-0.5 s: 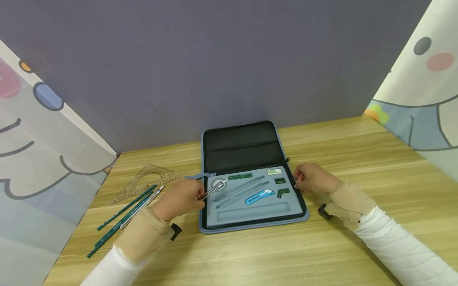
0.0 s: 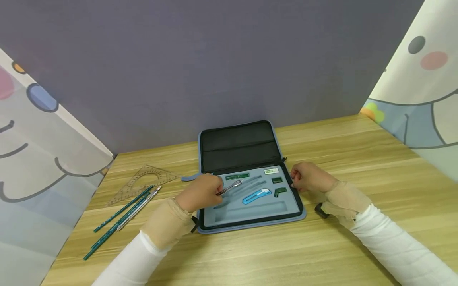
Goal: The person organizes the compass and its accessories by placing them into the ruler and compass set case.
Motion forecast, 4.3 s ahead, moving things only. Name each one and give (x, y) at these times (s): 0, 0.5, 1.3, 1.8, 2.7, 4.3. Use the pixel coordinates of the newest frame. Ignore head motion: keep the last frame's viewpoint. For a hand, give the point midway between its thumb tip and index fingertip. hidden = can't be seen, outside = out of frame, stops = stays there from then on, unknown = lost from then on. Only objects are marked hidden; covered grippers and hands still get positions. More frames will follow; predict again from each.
silver metal compass: (219, 194) (234, 193) (241, 194) stops
left hand: (212, 197) (227, 195) (235, 197) (235, 198) (233, 196) unknown

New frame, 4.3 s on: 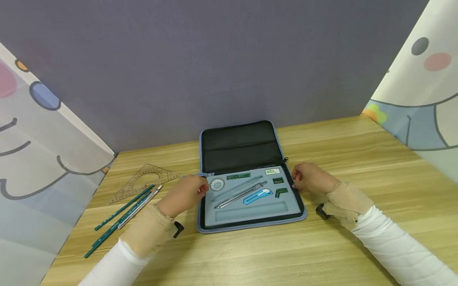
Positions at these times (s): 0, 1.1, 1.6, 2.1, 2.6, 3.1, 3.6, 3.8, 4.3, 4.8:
silver metal compass: (140, 207) (140, 207) (140, 207) (140, 207) (139, 210) (141, 213) (142, 214) (145, 213) (160, 206) (176, 201)

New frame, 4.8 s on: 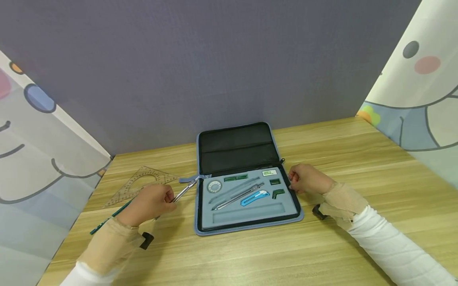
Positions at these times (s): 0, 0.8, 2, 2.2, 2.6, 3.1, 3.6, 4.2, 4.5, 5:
silver metal compass: (174, 200) (206, 194) (234, 190) stops
left hand: (170, 207) (195, 204) (223, 197) (224, 197) (227, 198) (230, 198) (229, 195) (230, 195) (223, 195) (196, 197)

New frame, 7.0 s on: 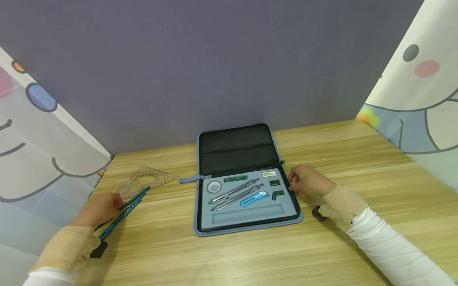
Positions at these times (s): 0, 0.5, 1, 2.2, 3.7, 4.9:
green pencil: (120, 209) (120, 207) (137, 198) (184, 198) (238, 213) (249, 216)
left hand: (113, 214) (113, 212) (128, 205) (179, 202) (236, 217) (247, 220)

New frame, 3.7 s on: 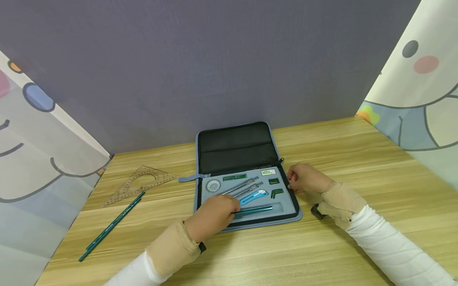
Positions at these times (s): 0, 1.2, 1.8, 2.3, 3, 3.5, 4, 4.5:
green pencil: (237, 212) (248, 214) stops
left hand: (235, 216) (246, 218) (240, 216) (205, 209) (146, 214) (119, 220) (111, 227) (109, 229)

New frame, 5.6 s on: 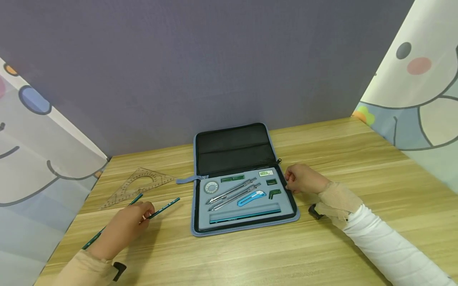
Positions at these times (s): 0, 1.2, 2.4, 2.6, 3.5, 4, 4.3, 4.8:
green pencil: (148, 218) (186, 212) (226, 211) (231, 211) (244, 209) (246, 211) stops
left hand: (146, 224) (185, 217) (227, 214) (232, 214) (246, 214) stops

